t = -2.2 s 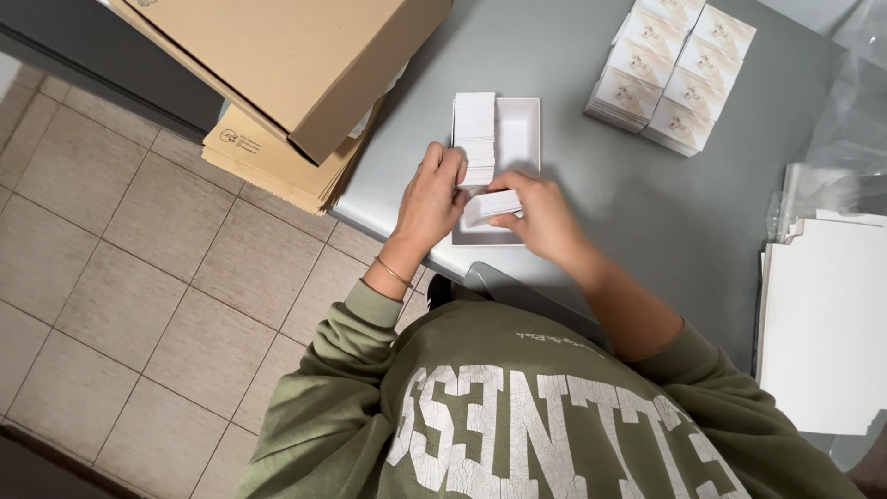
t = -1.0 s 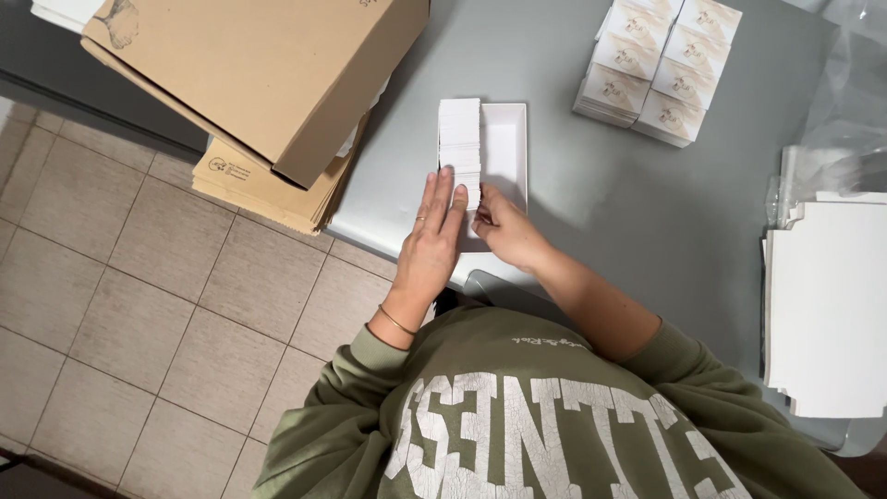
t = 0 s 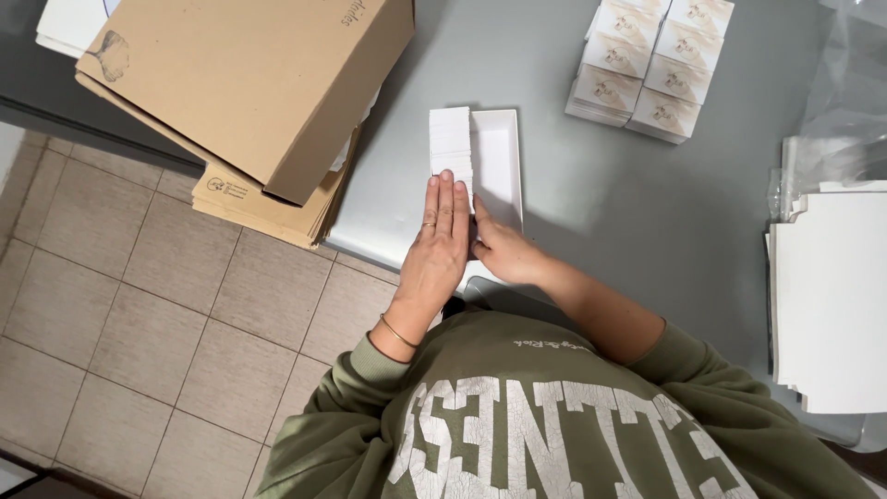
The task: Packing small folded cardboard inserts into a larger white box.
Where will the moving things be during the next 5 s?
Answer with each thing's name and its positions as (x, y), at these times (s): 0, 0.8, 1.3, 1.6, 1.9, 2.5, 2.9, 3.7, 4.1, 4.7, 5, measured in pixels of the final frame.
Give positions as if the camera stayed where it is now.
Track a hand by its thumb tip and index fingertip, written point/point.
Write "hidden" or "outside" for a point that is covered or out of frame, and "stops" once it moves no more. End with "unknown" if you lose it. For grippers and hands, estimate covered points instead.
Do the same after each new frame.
stack of small printed cards: (663, 115) (663, 115) (661, 116) (657, 118) (655, 114) (683, 138) (635, 207) (479, 233) stops
left hand: (449, 230)/(456, 181) (443, 228)/(462, 181) (439, 232)/(462, 180) (439, 233)/(464, 182) (438, 232)/(465, 180) (436, 228)/(467, 180) (460, 220)/(469, 189) (457, 222)/(468, 195) (471, 245)/(472, 196) (462, 246)/(465, 165) (468, 244)/(463, 170)
right hand: (474, 248)/(479, 194) (548, 195)/(541, 159) (647, 110)/(716, 105) (640, 110)/(693, 121) (637, 109)/(678, 127) (698, 133)/(692, 132) (649, 216)/(635, 190) (485, 242)/(493, 217) (480, 239)/(498, 213) (490, 252)/(485, 212) (503, 250)/(483, 221)

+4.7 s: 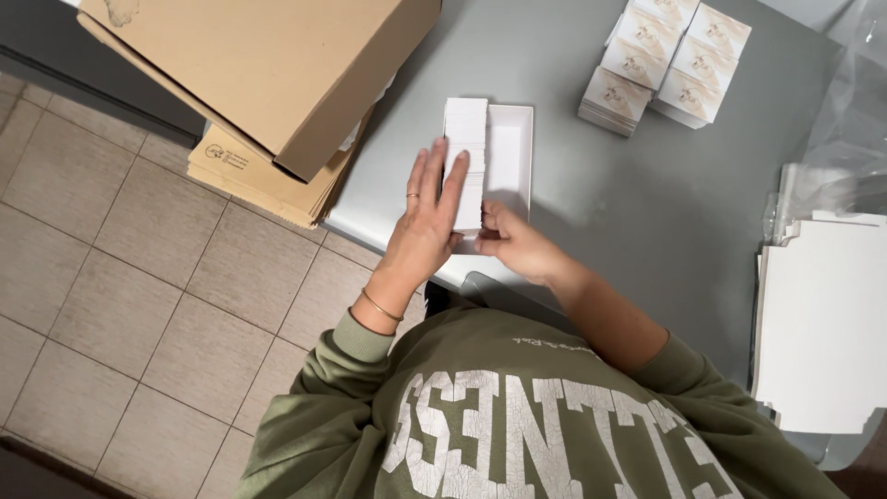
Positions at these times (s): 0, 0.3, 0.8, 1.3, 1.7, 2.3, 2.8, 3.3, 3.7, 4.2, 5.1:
stack of small printed cards: (614, 100) (614, 100) (614, 100) (611, 100) (608, 102) (585, 184) (538, 235) (493, 254) (475, 249) (477, 247) (461, 243)
left hand: (450, 235)/(462, 152) (456, 233)/(459, 156) (429, 228)/(461, 157) (432, 229)/(464, 159) (439, 228)/(465, 158) (459, 247)/(470, 158) (461, 246)/(457, 185) (458, 245)/(449, 220) (444, 253)/(448, 226) (461, 246)/(443, 230) (440, 236)/(422, 212)
right hand: (477, 244)/(475, 203) (489, 243)/(472, 212) (569, 165)/(565, 151) (587, 103)/(659, 117) (591, 97)/(628, 105) (607, 179)/(589, 158) (536, 253)/(521, 224) (493, 259)/(496, 236) (484, 258)/(495, 239) (493, 260)/(506, 229) (648, 151)/(674, 147)

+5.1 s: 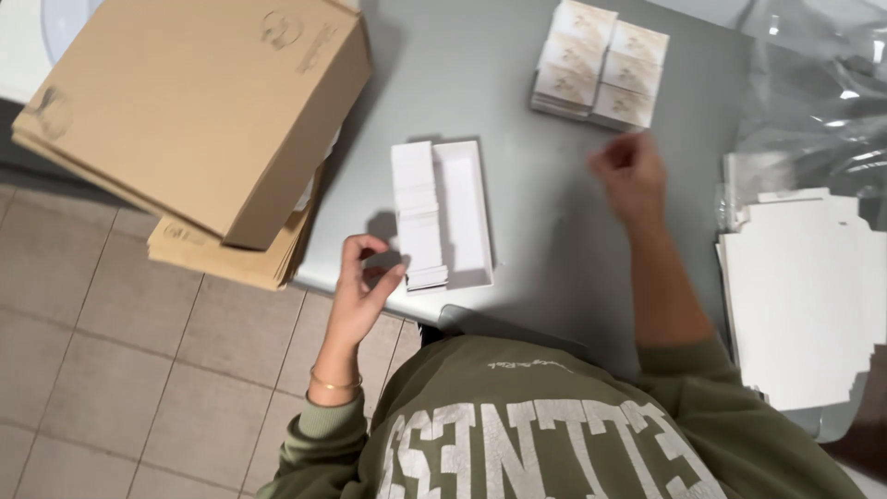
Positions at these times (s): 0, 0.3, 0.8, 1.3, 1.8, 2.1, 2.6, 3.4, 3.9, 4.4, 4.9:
stack of small printed cards: (622, 108) (618, 108) (618, 105) (635, 119) (477, 217) (458, 221) (439, 147) (423, 146) (421, 146) (429, 147) (429, 147)
left hand: (403, 271)/(382, 250) (395, 261)/(376, 238) (393, 261)/(373, 239) (381, 245)/(361, 227) (500, 230)/(481, 183) (479, 225)/(467, 194) (410, 175)/(387, 122) (457, 191)/(414, 138) (460, 195)/(413, 138) (461, 195)/(412, 138) (442, 187)/(406, 117)
right hand: (589, 158)/(612, 150) (607, 101)/(671, 100) (602, 98)/(635, 110) (648, 117)/(642, 115) (514, 219)/(516, 189) (513, 225)/(537, 152) (470, 142)/(467, 117) (444, 160)/(437, 130) (444, 161)/(432, 122) (447, 166)/(447, 109) (535, 83)/(607, 82)

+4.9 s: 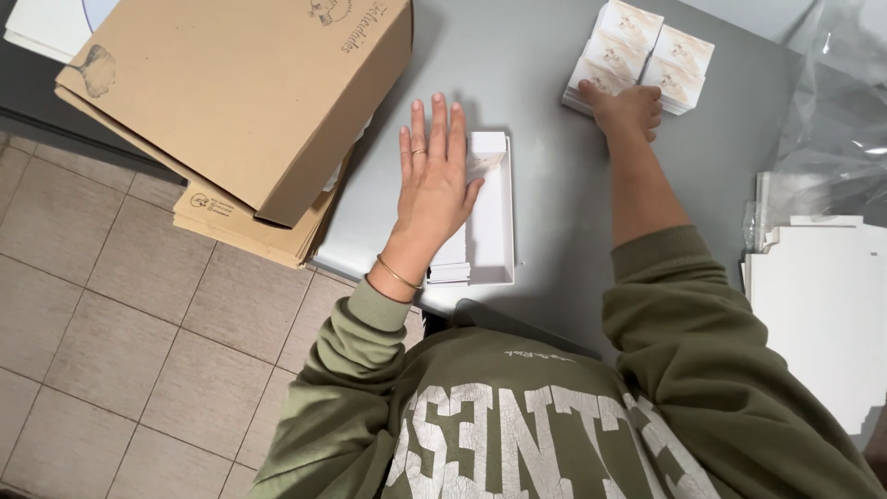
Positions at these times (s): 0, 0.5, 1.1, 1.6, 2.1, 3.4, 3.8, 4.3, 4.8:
stack of small printed cards: (595, 89) (596, 90) (535, 116) (516, 152) (491, 160) (489, 155) stops
stack of small printed cards: (629, 25) (629, 25) (629, 25) (629, 25) (629, 25) (629, 25) (629, 25) (629, 25) (640, 9)
left hand: (479, 182)/(453, 108) (482, 172)/(455, 101) (520, 135)/(511, 110) (511, 173)/(491, 139) (473, 177)/(448, 128) (470, 171)/(477, 134) (474, 176)/(470, 109) (473, 163)/(472, 106) (494, 178)/(471, 99)
right hand: (581, 87)/(653, 94) (581, 87)/(629, 99) (532, 132)/(540, 106) (509, 176)/(505, 122) (497, 172)/(497, 141) (486, 180)/(485, 152) (490, 166)/(494, 111) (578, 101)/(612, 43) (632, 34)/outside

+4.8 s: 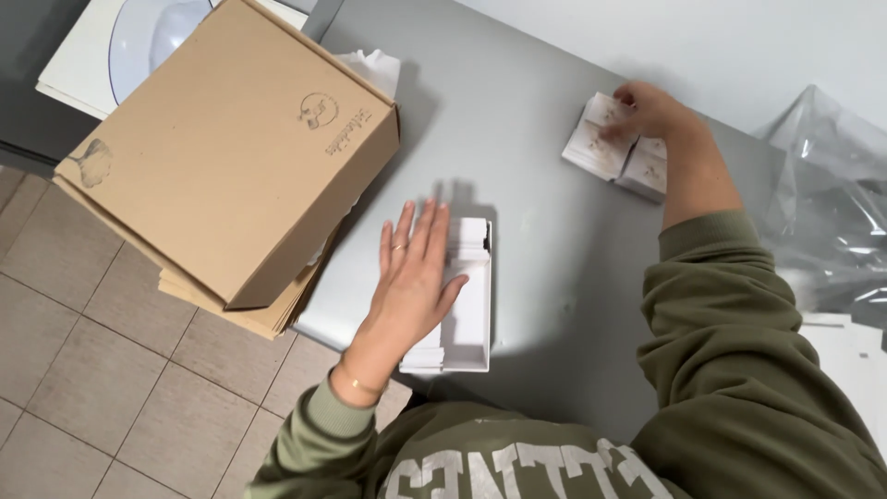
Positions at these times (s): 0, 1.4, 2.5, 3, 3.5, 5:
stack of small printed cards: (593, 150) (535, 262) (518, 270) (468, 294) (458, 287) (468, 270)
stack of small printed cards: (607, 114) (535, 223) hidden (475, 354) (475, 354) (504, 291)
left hand: (463, 279)/(439, 208) (455, 300)/(442, 250) (531, 309)/(495, 230) (461, 314)/(456, 256) (417, 305)/(421, 237) (450, 259)/(464, 216)
right hand: (602, 130)/(619, 88) (538, 250)/(538, 222) (531, 260)/(538, 228) (490, 288)/(485, 253) (469, 292)/(462, 265) (536, 301)/(534, 255)

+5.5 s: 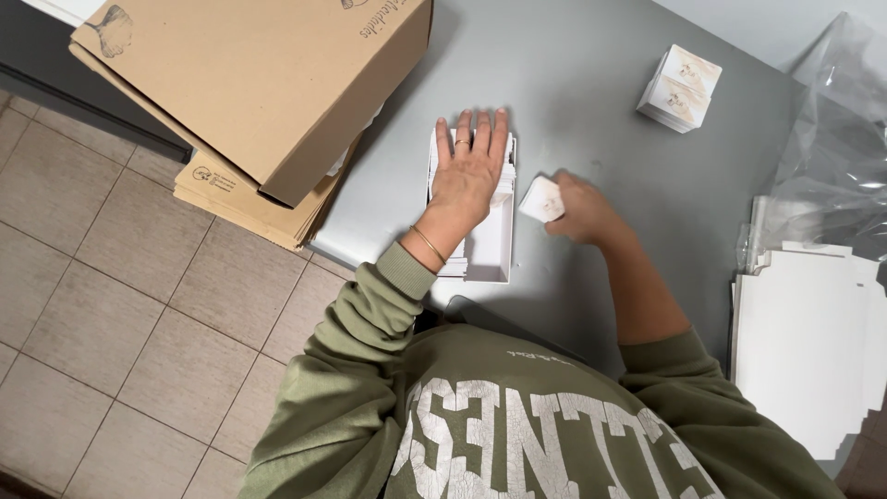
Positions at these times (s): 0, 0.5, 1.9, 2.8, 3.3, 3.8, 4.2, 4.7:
stack of small printed cards: (542, 200) (546, 194) (508, 213) (511, 196) hidden hidden hidden (509, 183)
double stack of printed cards: (681, 87) (681, 87) (681, 87) (681, 87) (685, 78) (659, 103) (583, 185) (582, 204)
left hand: (472, 175)/(495, 110) (481, 204)/(493, 97) (430, 208)/(438, 135) (494, 205)/(514, 136) (475, 188)/(511, 126) (495, 197)/(527, 115) (503, 209)/(532, 114) (486, 220)/(468, 116)
right hand: (551, 226)/(555, 191) (559, 187)/(534, 178) (521, 219)/(518, 191) (498, 221)/(512, 176) (661, 132)/(716, 40) (643, 144)/(668, 67) (566, 225)/(594, 152) (574, 224)/(589, 172)

